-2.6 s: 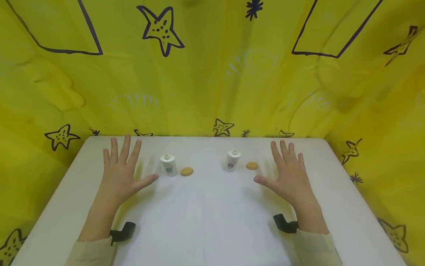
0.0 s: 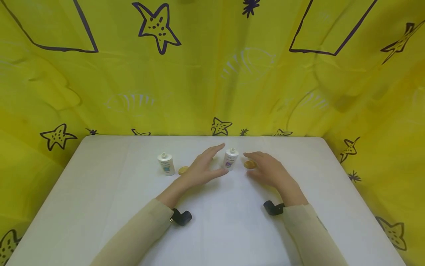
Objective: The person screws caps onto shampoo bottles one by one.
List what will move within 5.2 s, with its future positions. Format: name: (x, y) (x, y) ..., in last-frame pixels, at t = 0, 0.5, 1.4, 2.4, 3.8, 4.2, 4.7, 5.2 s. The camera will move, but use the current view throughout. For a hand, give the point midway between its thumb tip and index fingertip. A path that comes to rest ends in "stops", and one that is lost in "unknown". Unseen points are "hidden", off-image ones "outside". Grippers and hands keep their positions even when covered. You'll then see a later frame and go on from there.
white shampoo bottle with purple label: (230, 160) (230, 159) (230, 160) (207, 169) (210, 187) stops
orange oval bottle cap: (249, 164) (248, 164) (247, 164) (237, 165) (220, 174) stops
left hand: (230, 157) (232, 156) (234, 160) (213, 168) (218, 186) stops
right hand: (249, 164) (249, 164) (248, 165) (240, 165) (225, 176) (224, 176) (226, 176) (225, 179)

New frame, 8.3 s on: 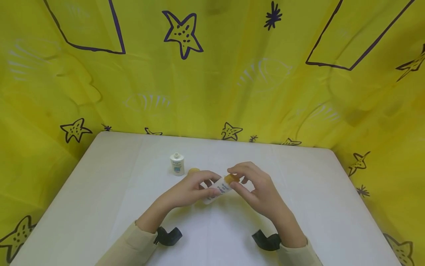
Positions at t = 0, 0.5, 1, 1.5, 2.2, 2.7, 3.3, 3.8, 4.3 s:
right hand: (233, 180) (233, 183) (230, 185) (231, 187) (229, 190) (229, 187) (231, 186) stops

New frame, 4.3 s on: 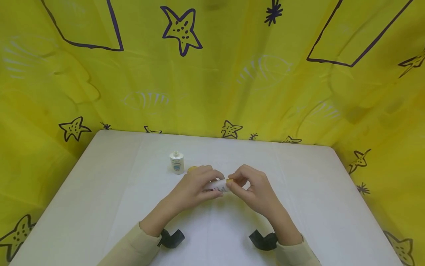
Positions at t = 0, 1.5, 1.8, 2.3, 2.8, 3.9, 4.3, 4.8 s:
white shampoo bottle with purple label: (215, 186) (219, 178) (225, 177) (236, 165) (245, 159) (249, 165) stops
orange oval bottle cap: (230, 182) (227, 167) (228, 163) (238, 154) (248, 150) (252, 155) stops
left hand: (226, 188) (225, 176) (228, 172) (238, 160) (247, 154) (250, 159) (227, 159) (180, 151)
right hand: (232, 184) (230, 176) (234, 171) (242, 164) (251, 157) (255, 162) (263, 156) (219, 158)

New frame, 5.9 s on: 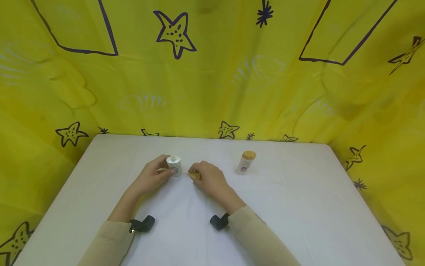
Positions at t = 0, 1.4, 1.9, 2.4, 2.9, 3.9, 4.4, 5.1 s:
white shampoo bottle with green label: (175, 166) (193, 183) (194, 184) (193, 184) (195, 186) (194, 187) (193, 184) (194, 188)
orange oval bottle cap: (194, 175) (211, 174) (209, 174) (208, 175) (210, 176) (209, 178) (208, 173) (208, 178)
left hand: (178, 167) (199, 184) (200, 185) stops
right hand: (194, 176) (213, 175) (211, 176) (211, 177) (211, 178) (214, 183) (212, 178) (212, 182)

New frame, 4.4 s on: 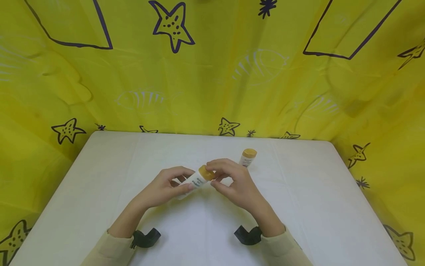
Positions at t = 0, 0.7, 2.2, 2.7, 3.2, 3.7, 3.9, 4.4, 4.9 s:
white shampoo bottle with green label: (192, 183) (193, 187) (194, 186) (193, 187) (194, 187) (196, 186) (193, 187) (194, 193) (191, 194)
orange oval bottle cap: (207, 173) (207, 178) (207, 175) (208, 178) (207, 177) (209, 176) (210, 178) stops
left hand: (198, 184) (200, 187) (200, 186) (200, 186) (201, 186) (203, 188) (200, 187) (202, 193) (202, 191)
right hand: (211, 177) (211, 182) (212, 179) (214, 184) (211, 178) (212, 178) (211, 182) (211, 188) (210, 184)

